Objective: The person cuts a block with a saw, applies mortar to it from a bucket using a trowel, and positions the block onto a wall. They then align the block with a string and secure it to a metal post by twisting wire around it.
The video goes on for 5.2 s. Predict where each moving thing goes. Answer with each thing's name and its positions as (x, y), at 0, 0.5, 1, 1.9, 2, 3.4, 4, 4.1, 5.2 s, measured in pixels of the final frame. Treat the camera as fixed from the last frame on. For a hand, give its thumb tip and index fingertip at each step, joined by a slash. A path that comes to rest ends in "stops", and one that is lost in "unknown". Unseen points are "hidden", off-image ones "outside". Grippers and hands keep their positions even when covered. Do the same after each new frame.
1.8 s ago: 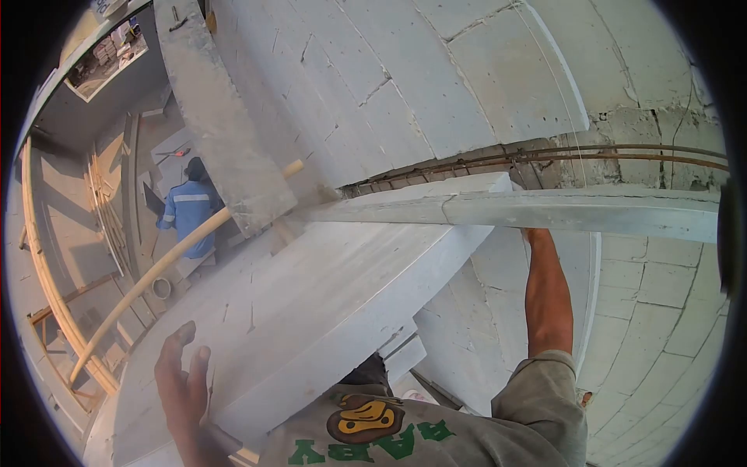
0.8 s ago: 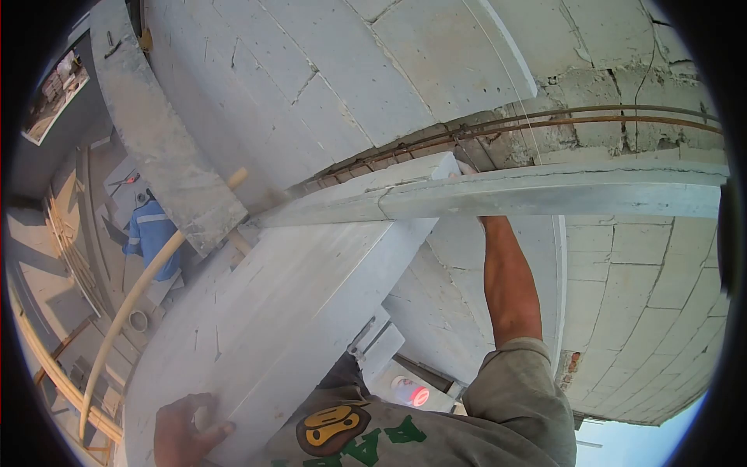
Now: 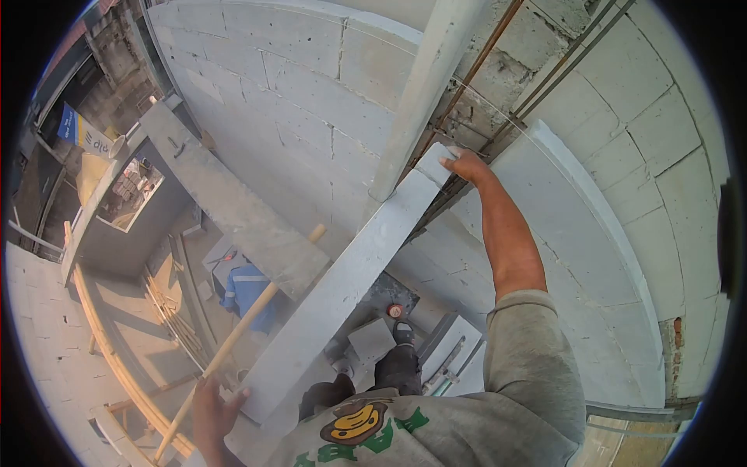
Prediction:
thin tie wire: hidden hidden hidden (383, 170) (384, 166) (380, 169) (410, 135) (415, 131) (395, 117)
white guide string: hidden hidden hidden hidden hidden (361, 206) (373, 194) (376, 192) (369, 187)
left hand: (245, 396)/(222, 374) (267, 337)/(253, 313) (367, 209)/(359, 202) (364, 166)/(364, 175) (365, 161)/(365, 170) (361, 159)/(361, 169) (384, 101)/(381, 114) (386, 97)/(380, 111) (385, 82)/(379, 98)
right hand: (439, 161)/(444, 152) (421, 176)/(421, 164) (403, 190)/(395, 182) (408, 165)/(405, 162) (400, 165)/(396, 161) (400, 196)/(396, 189) (417, 163)/(412, 157) (423, 154)/(418, 149) (447, 126)/(442, 113)

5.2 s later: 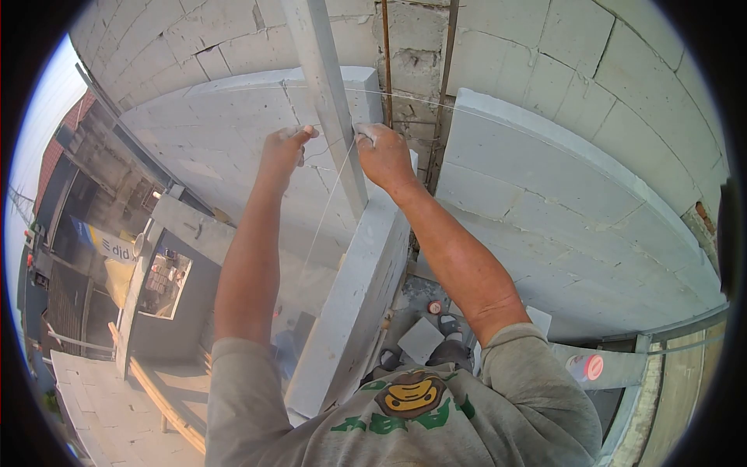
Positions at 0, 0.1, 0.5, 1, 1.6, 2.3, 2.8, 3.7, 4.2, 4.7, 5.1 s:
thin tie wire: (327, 147) (327, 150) (331, 163) (333, 171) (325, 174) (359, 152) (342, 157) (332, 157) (324, 162) (353, 155) (349, 152)
white guide string: (329, 201) (329, 202) (327, 210) (328, 211) (312, 239) (317, 216) (315, 202) (321, 205) (312, 228) (318, 222) (323, 223)
left hand: (310, 127)/(315, 138) (310, 131)/(315, 142) (314, 150)/(319, 160) (316, 159)/(319, 168) (323, 166)/(321, 176) (346, 155)/(332, 149) (349, 155)/(334, 147) (313, 144)/(314, 148) (324, 165)/(321, 162) (357, 155)/(341, 160) (361, 153)/(338, 158)
right hand: (361, 137)/(357, 129) (359, 139)/(356, 129) (360, 147)/(356, 136) (362, 158)/(359, 142) (337, 182)/(330, 188) (393, 129)/(388, 140) (341, 122)/(341, 130) (329, 144)/(327, 147) (336, 157)/(337, 154) (367, 146)/(370, 146) (361, 145)/(365, 141)

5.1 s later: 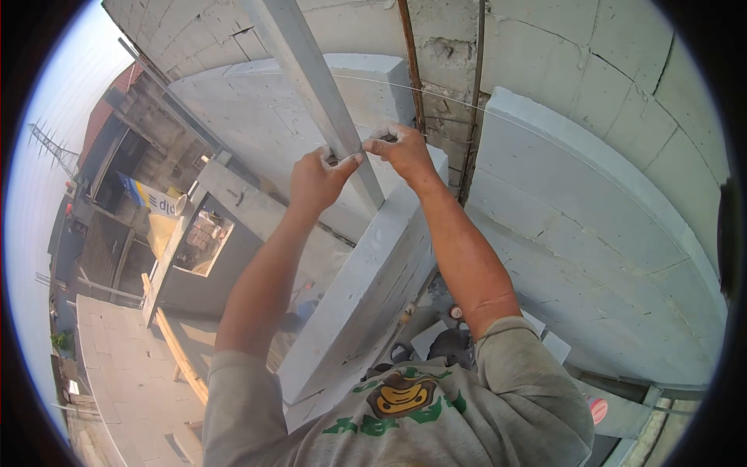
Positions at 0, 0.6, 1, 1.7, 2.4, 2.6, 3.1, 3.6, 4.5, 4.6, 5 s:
white guide string: (333, 219) (329, 215) (337, 201) (257, 353) stops
left hand: (360, 158)/(341, 159) (357, 158)/(338, 158) (359, 157)/(340, 156) (360, 147)/(320, 143) (339, 335)/(330, 331) (307, 370)/(297, 363) (243, 462)/(241, 457) outside outside outside outside
right hand: (367, 147)/(374, 142) (361, 141)/(346, 140) (358, 141)/(340, 143) (395, 156)/(379, 158) (496, 302)/(499, 301) (449, 316)/(451, 311) (263, 452)/(264, 444) outside outside outside outside

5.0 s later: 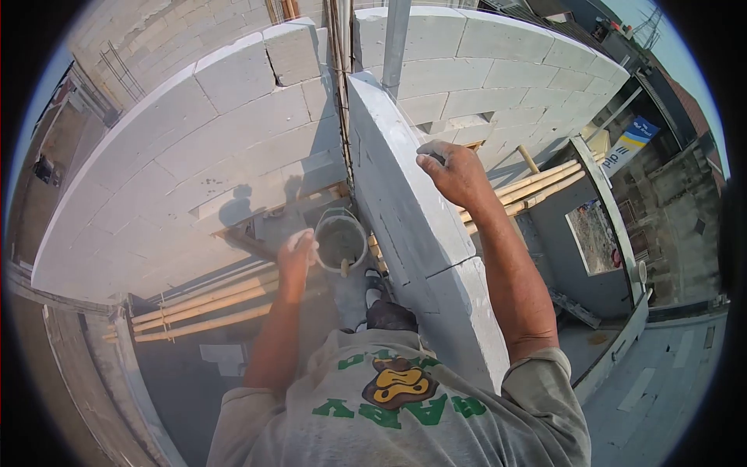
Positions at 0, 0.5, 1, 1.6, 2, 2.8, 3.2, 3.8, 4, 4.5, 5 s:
thin tie wire: hidden hidden (391, 86) (395, 89) (389, 78) (389, 79) (396, 71) (395, 55) (397, 50) (402, 54) (400, 43)
white guide string: (430, 138) (430, 138) (430, 138) (424, 131) (421, 127) (421, 124) (422, 120) (419, 105) (419, 101) (423, 101) (423, 90)
left hand: (308, 232)/(311, 230) (367, 81)/(362, 81) (380, 84)/(376, 88) (391, 88)/(389, 93) (382, 71)/(377, 76) (380, 76)/(380, 82) (390, 72)/(393, 73) (390, 63)/(389, 70) (390, 58)/(388, 61) (385, 49)/(381, 48) (384, 34)/(380, 33)
right hand: (422, 157)/(424, 154) (406, 93)/(410, 92) (402, 87)/(404, 90) (402, 88)/(403, 95) (399, 67)/(403, 67) (401, 78)/(399, 84) (407, 74)/(403, 76) (411, 49)/(408, 52) (414, 42)/(410, 45) (419, 45)/(415, 47) (418, 36)/(413, 38)

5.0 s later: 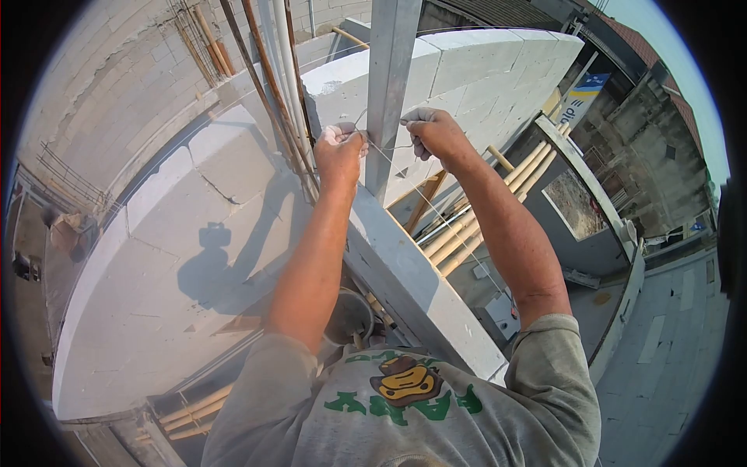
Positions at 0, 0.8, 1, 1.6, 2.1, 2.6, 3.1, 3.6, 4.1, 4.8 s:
thin tie wire: (388, 142) (385, 148) (387, 154) (353, 165) (368, 136) (382, 138) (387, 141) (390, 147) (359, 147) (380, 145)
white guide string: (427, 203) (436, 209) (430, 206) (440, 237) (446, 222) (436, 203) (445, 214) (463, 244) (458, 239) (450, 230)
left hand: (363, 134)/(354, 126) (362, 141)/(354, 135) (376, 157)/(371, 137) (325, 165)/(340, 169) (330, 103)/(344, 114) (367, 99)/(376, 105) (363, 103)/(374, 114) (392, 143)/(373, 128) (377, 150)/(375, 124) (367, 135)/(374, 123)
right hand: (412, 127)/(403, 126) (413, 145)/(410, 135) (407, 147)/(409, 133) (391, 158)/(407, 140) (407, 128)/(412, 120) (384, 98)/(376, 81) (435, 134)/(441, 136) (414, 166)/(419, 165) (373, 154)/(375, 151) (406, 146)/(421, 131)

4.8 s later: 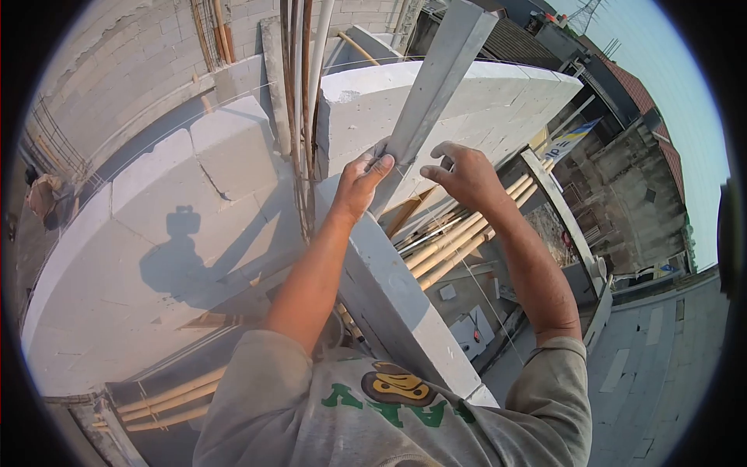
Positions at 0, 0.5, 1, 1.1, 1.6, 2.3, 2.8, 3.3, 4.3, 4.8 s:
white guide string: (463, 263) (458, 248) (461, 244) (461, 245) (462, 250) (458, 290) stops
left hand: (389, 156)/(392, 143) (393, 156)/(393, 145) (392, 152)/(393, 145) (392, 153)/(394, 146) (394, 153)/(396, 148) (338, 200)/(338, 182) (267, 334)/(271, 336) (292, 309)/(294, 309) (396, 394)/(387, 391) (396, 385)/(384, 380)
right hand: (423, 173)/(437, 160) (406, 169)/(406, 155) (403, 173)/(409, 151) (403, 173)/(407, 152) (399, 174)/(406, 158) (416, 186)/(431, 154) (479, 284)/(498, 234) (427, 384)/(437, 365) (489, 448)/(494, 437) (475, 447)/(479, 435)

